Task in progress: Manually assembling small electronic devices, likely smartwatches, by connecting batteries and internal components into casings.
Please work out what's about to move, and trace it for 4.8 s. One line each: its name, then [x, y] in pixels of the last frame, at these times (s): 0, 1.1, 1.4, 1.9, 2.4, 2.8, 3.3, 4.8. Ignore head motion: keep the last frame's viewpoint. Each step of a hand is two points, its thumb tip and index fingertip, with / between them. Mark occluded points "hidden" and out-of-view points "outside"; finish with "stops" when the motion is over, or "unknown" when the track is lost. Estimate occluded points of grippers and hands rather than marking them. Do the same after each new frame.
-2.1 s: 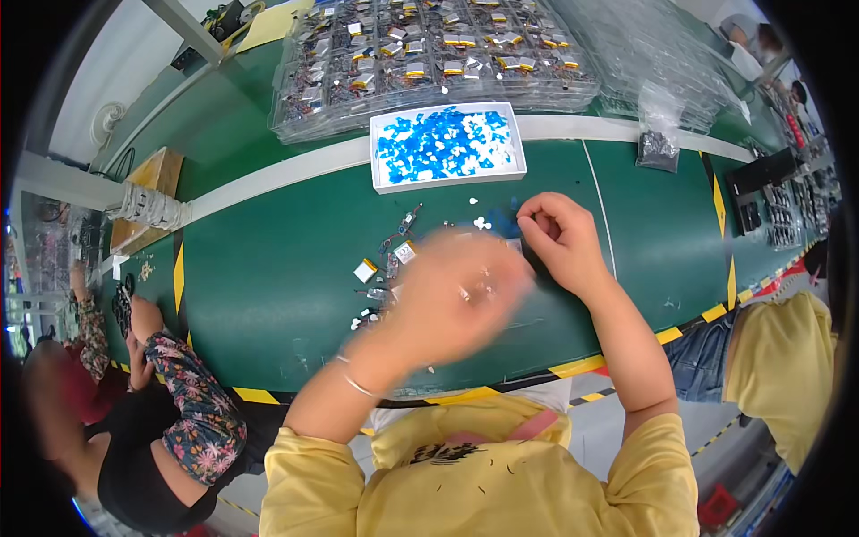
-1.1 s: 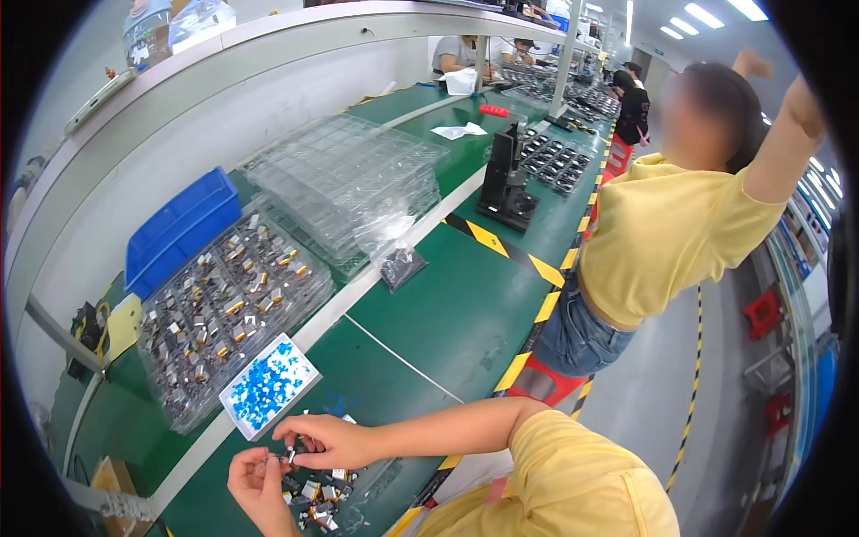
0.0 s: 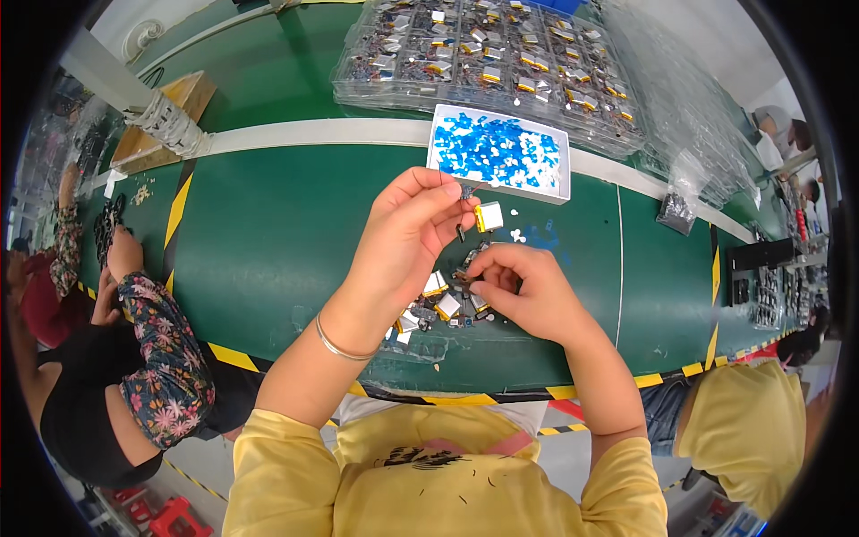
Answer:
small circuit board with wired silver battery: [479, 212] [509, 268] [512, 257] [499, 262] [487, 251] [487, 252] [402, 191] [377, 198]
left hand: [451, 182]/[449, 186] [515, 255]/[519, 257] [509, 261]/[516, 255] [513, 258]/[511, 253] [496, 250]/[497, 242] [494, 250]/[495, 244] [400, 174]/[410, 172] [487, 232]/[489, 226]
right hand: [481, 292]/[476, 283] [519, 238]/[507, 226] [517, 245]/[506, 226] [528, 238]/[532, 233] [514, 231]/[519, 220] [511, 250]/[514, 238] [562, 195]/[555, 167] [496, 244]/[499, 226]

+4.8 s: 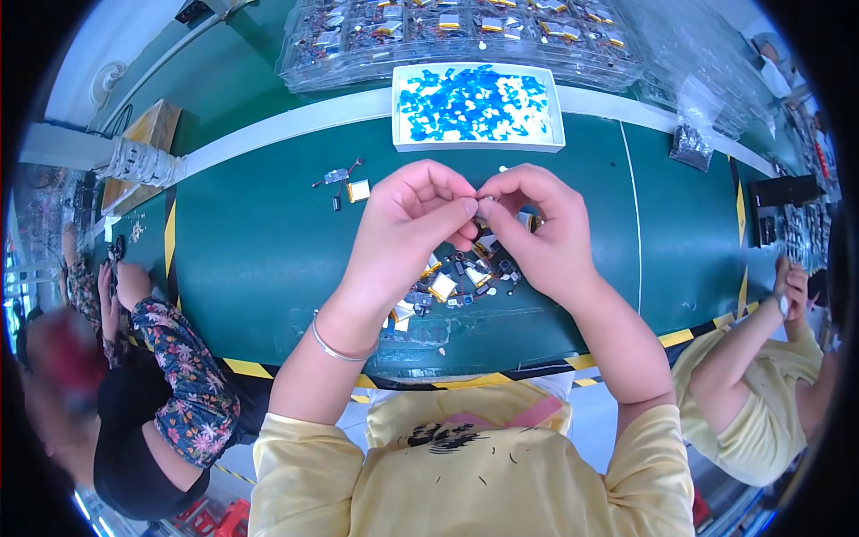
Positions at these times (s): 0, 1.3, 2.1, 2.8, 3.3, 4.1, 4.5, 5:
small circuit board with wired silver battery: [479, 222] [490, 232] [443, 199] [437, 197] stops
small circuit board with wired silver battery: hidden hidden hidden [478, 221] [493, 239] [497, 247] stops
left hand: [469, 201]/[470, 194] [488, 220]/[495, 222] [438, 217]/[430, 196] [469, 205]/[478, 181] [500, 247]/[496, 242] [496, 236]/[496, 234] stops
right hand: [485, 211]/[484, 191] [549, 143]/[545, 131] [494, 235]/[482, 214] [496, 255]/[504, 243] [507, 240]/[502, 214] [510, 220]/[499, 207] [515, 220]/[501, 203] [533, 185]/[540, 183]

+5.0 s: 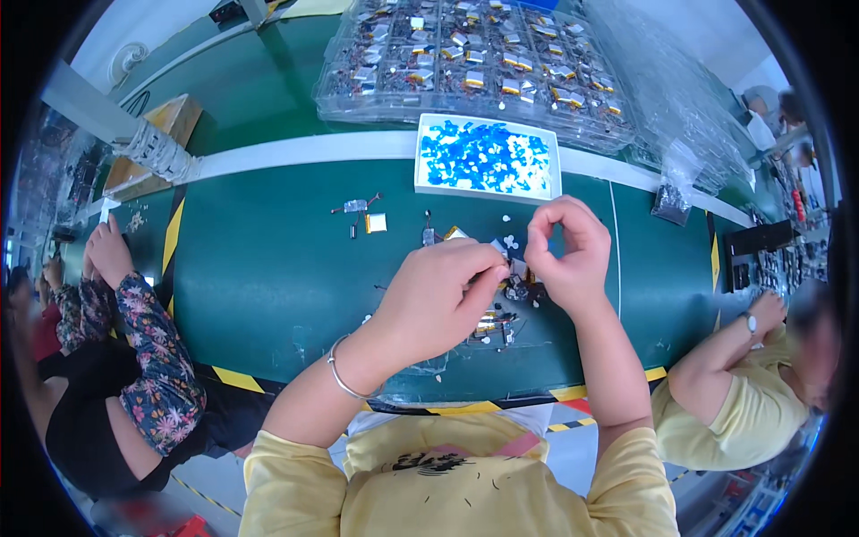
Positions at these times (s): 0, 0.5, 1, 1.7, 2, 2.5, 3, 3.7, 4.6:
small circuit board with wired silver battery: [502, 282] [487, 280] [359, 274] stops
small circuit board with wired silver battery: hidden hidden hidden [492, 256] [500, 274] [501, 280] [495, 282] [447, 244] [435, 259]
left hand: [496, 277]/[497, 273] [485, 269]/[486, 267] [351, 272]/[360, 263] [462, 271]/[483, 251] [478, 270]/[488, 256] [501, 277]/[506, 269] [499, 271]/[498, 262] [447, 238]/[447, 237] [446, 249]/[445, 250]
right hand: [531, 233]/[538, 231] [517, 226]/[519, 218] [493, 261]/[492, 245] [502, 295]/[508, 287] [515, 261]/[514, 256] [503, 265]/[499, 247] [518, 258]/[521, 248] [509, 230]/[519, 231] [497, 232]/[508, 231]

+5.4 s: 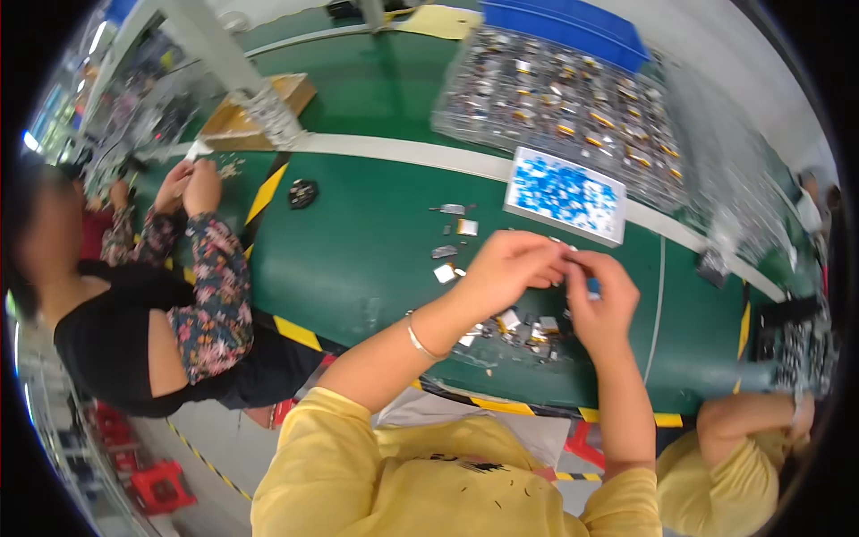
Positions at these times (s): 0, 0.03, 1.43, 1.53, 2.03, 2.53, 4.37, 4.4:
small circuit board with wired silver battery: [569, 259] [571, 260] [590, 295] [587, 297] [578, 294] [573, 296] [583, 266] [581, 267]
round black watch casing: [302, 193] [302, 193] [559, 240] [562, 249] [573, 260] [568, 264] [576, 274] [574, 273]
left hand: [553, 244]/[566, 255] [548, 240]/[555, 248] [536, 257]/[558, 241] [544, 267]/[564, 248] [546, 276]/[567, 258] [555, 282]/[566, 267] [554, 283]/[571, 262] [556, 290]/[572, 268]
right hand: [570, 267]/[576, 256] [578, 267]/[584, 257] [585, 296]/[592, 300] [582, 296]/[591, 309] [573, 296]/[585, 310] [565, 298]/[576, 310] [603, 275]/[603, 260] [603, 275]/[603, 261]

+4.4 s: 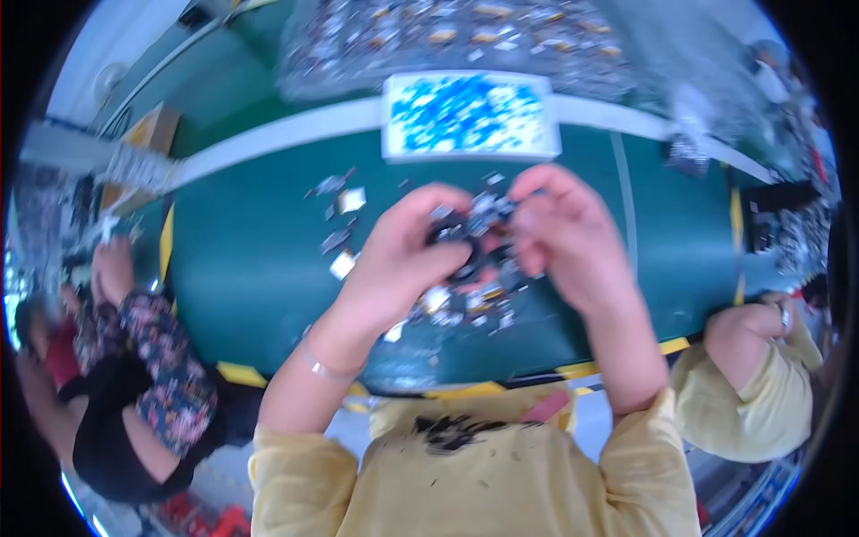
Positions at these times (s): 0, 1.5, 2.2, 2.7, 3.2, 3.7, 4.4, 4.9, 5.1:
small circuit board with wired silver battery: [487, 212] [421, 224] [416, 218] [403, 215] [420, 220] [414, 217] [455, 210] [477, 210] [475, 207]
round black watch casing: [456, 247] [439, 272] [432, 269] [421, 267] [432, 273] [426, 275] [453, 259] stops
left hand: [463, 252]/[478, 214] [446, 242]/[445, 236] [445, 225]/[447, 228] [431, 221]/[437, 223] [446, 232]/[452, 231] [441, 225]/[445, 225] [443, 253]/[462, 214] [456, 262]/[466, 216] [459, 265]/[465, 212]
right hand: [521, 215]/[516, 194] [513, 203]/[517, 193] [499, 226]/[490, 208] [519, 207]/[507, 194] [493, 247]/[494, 238] [569, 174]/[563, 182] [493, 248]/[496, 232] [484, 245]/[484, 234] [482, 243]/[479, 234]

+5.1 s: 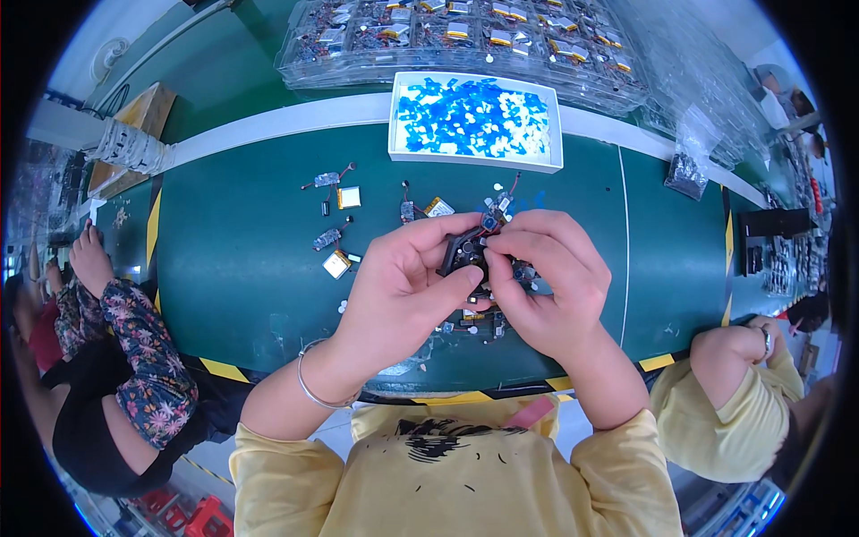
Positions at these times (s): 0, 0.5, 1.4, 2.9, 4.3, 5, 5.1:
small circuit board with wired silver battery: [497, 213] [495, 220] [502, 230] [673, 190] [685, 220] [685, 220] hidden
round black watch casing: [467, 260] [467, 255] [460, 263] [663, 197] [666, 214] [666, 214] hidden
left hand: [474, 271]/[485, 217] [477, 280]/[483, 218] [452, 255]/[479, 211] outside [249, 166]/[240, 153] [243, 198]/[234, 175] [266, 205]/[249, 182]
right hand: [499, 251]/[499, 242] [489, 247]/[501, 240] [513, 242]/[521, 190] [689, 186]/[699, 191] [522, 234]/[525, 219] [452, 248]/[432, 221] [458, 249]/[443, 229]

